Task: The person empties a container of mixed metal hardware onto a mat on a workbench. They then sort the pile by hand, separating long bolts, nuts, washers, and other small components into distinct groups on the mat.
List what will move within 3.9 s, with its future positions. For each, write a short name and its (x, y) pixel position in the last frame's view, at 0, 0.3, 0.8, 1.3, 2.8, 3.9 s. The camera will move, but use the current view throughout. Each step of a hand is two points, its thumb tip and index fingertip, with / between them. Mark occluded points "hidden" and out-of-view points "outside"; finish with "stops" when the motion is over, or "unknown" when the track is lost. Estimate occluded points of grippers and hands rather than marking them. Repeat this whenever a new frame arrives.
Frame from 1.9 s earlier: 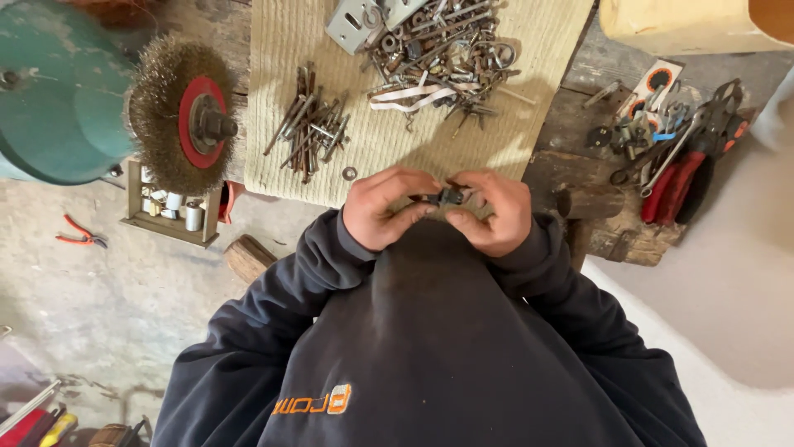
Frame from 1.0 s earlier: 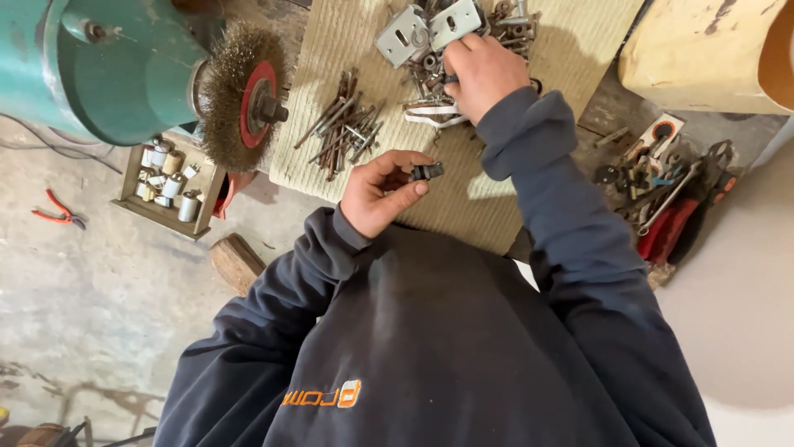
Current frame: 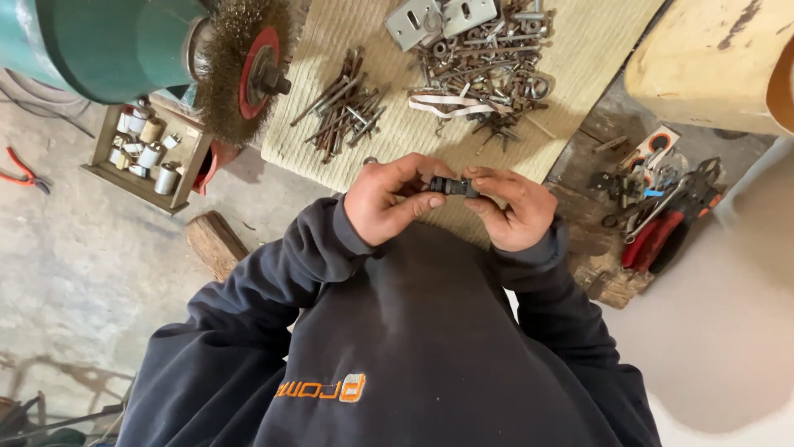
dark hex nut: (470, 189) (470, 190) (488, 209) (495, 205) (480, 190) (469, 191)
right hand: (464, 198)/(480, 182) (462, 199)/(476, 176) (461, 196)/(472, 176) (450, 199)/(475, 195) (478, 202)/(483, 175) (450, 206)/(474, 171)

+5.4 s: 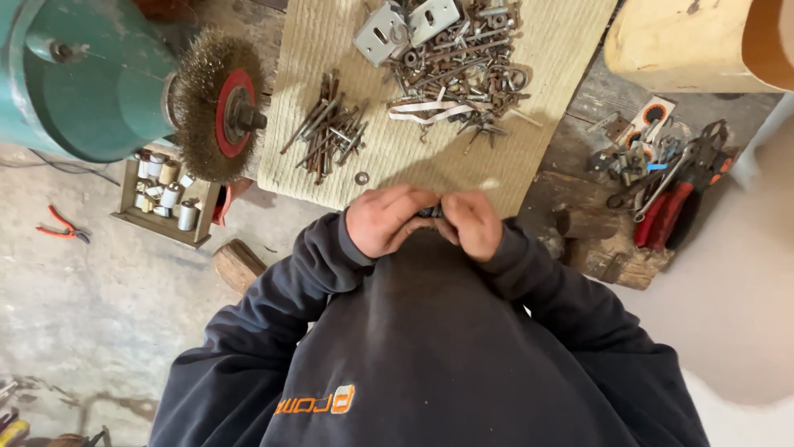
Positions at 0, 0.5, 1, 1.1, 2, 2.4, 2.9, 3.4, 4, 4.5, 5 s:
thick dark bolt with nuts: (429, 211) (412, 198) (335, 157) (335, 155) (340, 143) stops
thin grey metal rod: hidden hidden hidden hidden hidden hidden hidden (293, 149) (281, 122) stops
long rusty nail: hidden hidden hidden hidden hidden hidden hidden hidden hidden (469, 128) (379, 176)
left hand: (425, 220)/(430, 196) (410, 204)/(414, 183) (341, 162)/(333, 144) (341, 159)/(331, 144) (400, 199)/(403, 189) (402, 200)/(405, 190) (372, 181)/(368, 163) (302, 162)/(294, 146) (362, 182)/(362, 165) (419, 180)/(415, 141) (376, 193)/(382, 182)
right hand: (445, 201)/(455, 225) (435, 193)/(439, 214) (426, 185)/(435, 174) (422, 170)/(432, 158) (449, 87)/(445, 68) (462, 87)/(469, 74) (407, 167)/(391, 156) (454, 113)/(462, 105) (461, 149)/(469, 137) (454, 145)/(461, 132) (393, 207)/(384, 192)

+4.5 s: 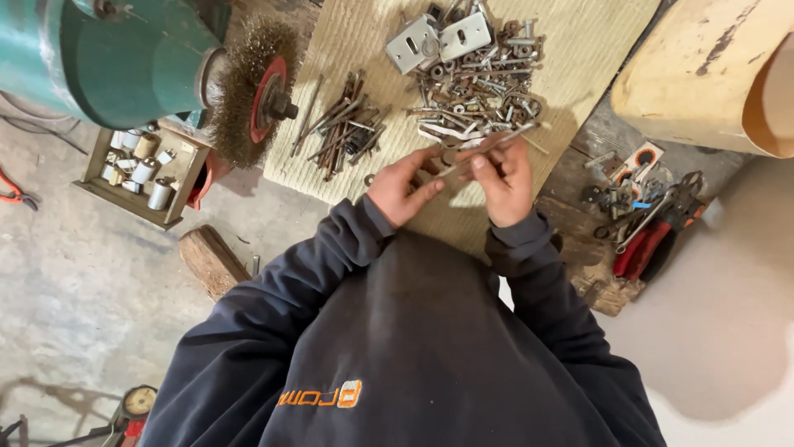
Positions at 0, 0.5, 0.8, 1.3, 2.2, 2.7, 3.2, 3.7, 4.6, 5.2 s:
long rusty nail: (494, 143) (396, 178) (403, 149) (398, 144) (346, 131) hidden hidden hidden hidden hidden
dark metal ring: (449, 156) (449, 156) (449, 156) (457, 155) (375, 150) stops
slim rusty screw: hidden hidden hidden hidden hidden hidden (396, 158) (333, 124) hidden hidden
left hand: (437, 187)/(437, 149) (391, 194)/(396, 184) (379, 193)/(375, 173) (399, 177)/(381, 171) (344, 155)/(330, 167) (376, 175)/(361, 180) (381, 176)/(378, 151) (336, 143)/(333, 123) (382, 170)/(384, 158) (358, 168)/(364, 146)
right hand: (478, 158)/(485, 146) (408, 210)/(401, 194) (424, 197)/(420, 183) (453, 168)/(459, 161) (425, 131)/(427, 122) (457, 113)/(468, 107) (415, 158)/(415, 142) (432, 116)/(442, 112) (444, 121)/(452, 118) (391, 164)/(394, 152)

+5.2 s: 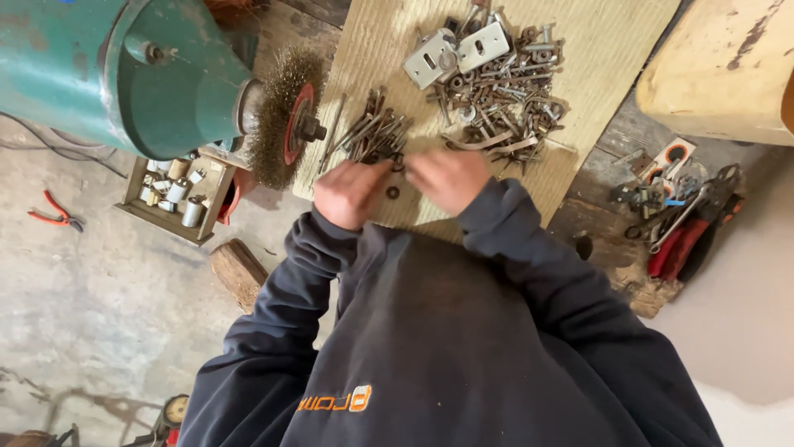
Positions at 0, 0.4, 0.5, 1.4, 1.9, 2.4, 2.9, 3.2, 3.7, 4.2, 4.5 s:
slotted silver metal plate: (481, 47) (481, 47) (481, 47) (481, 47) (495, 64) (559, 226) (627, 199) (703, 177) (662, 179) stops
long steel bolt: hidden hidden hidden hidden hidden hidden hidden hidden (521, 70) (538, 97) (525, 133)
left hand: (381, 179)/(386, 157) (360, 168)/(361, 152) (365, 170)/(365, 155) (367, 169)/(364, 146) (423, 123)/(418, 83) (447, 91)/(460, 59) (529, 217)/(542, 195) (481, 229)/(488, 209) (455, 227)/(463, 207) (461, 210)/(468, 195) (471, 198)/(481, 188)
right hand: (413, 173)/(415, 162) (444, 123)/(463, 125) (441, 138)/(460, 142) (459, 118)/(466, 113) (498, 64)/(526, 42) (569, 227)/(579, 221) (650, 197)/(682, 174) (695, 178)/(715, 161) (538, 80)/(545, 61) (580, 124)/(584, 118) (563, 161)/(549, 163)

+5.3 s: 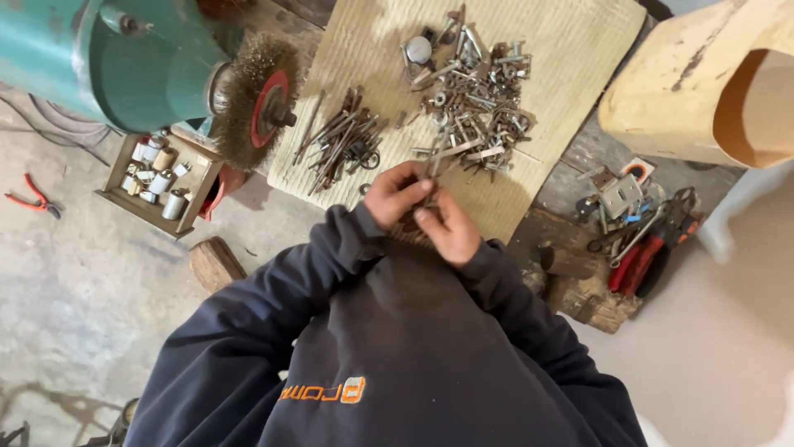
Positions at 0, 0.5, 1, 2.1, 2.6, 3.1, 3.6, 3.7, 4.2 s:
looped white strip: (469, 151) (469, 151) (469, 151) (469, 151) (469, 151) (469, 151) (469, 151) (469, 151) (526, 165)
long steel bolt: (433, 168) (342, 132) hidden hidden hidden hidden hidden hidden hidden
small silver screw: hidden hidden hidden hidden (466, 167) (478, 196) (455, 176) hidden hidden
left hand: (424, 185)/(430, 173) (337, 150)/(333, 127) (340, 160)/(329, 128) (413, 199)/(407, 187) (422, 173)/(422, 154) (424, 163)/(428, 152) (371, 173)/(379, 165) (361, 165)/(367, 155) (379, 167)/(391, 154)
right hand: (421, 214)/(420, 201) (486, 143)/(508, 128) (518, 152)/(523, 143) (429, 155)/(425, 147) (464, 176)/(464, 168) (482, 204)/(482, 197) (438, 180)/(437, 161) (449, 170)/(447, 148) (554, 177)/(558, 170)

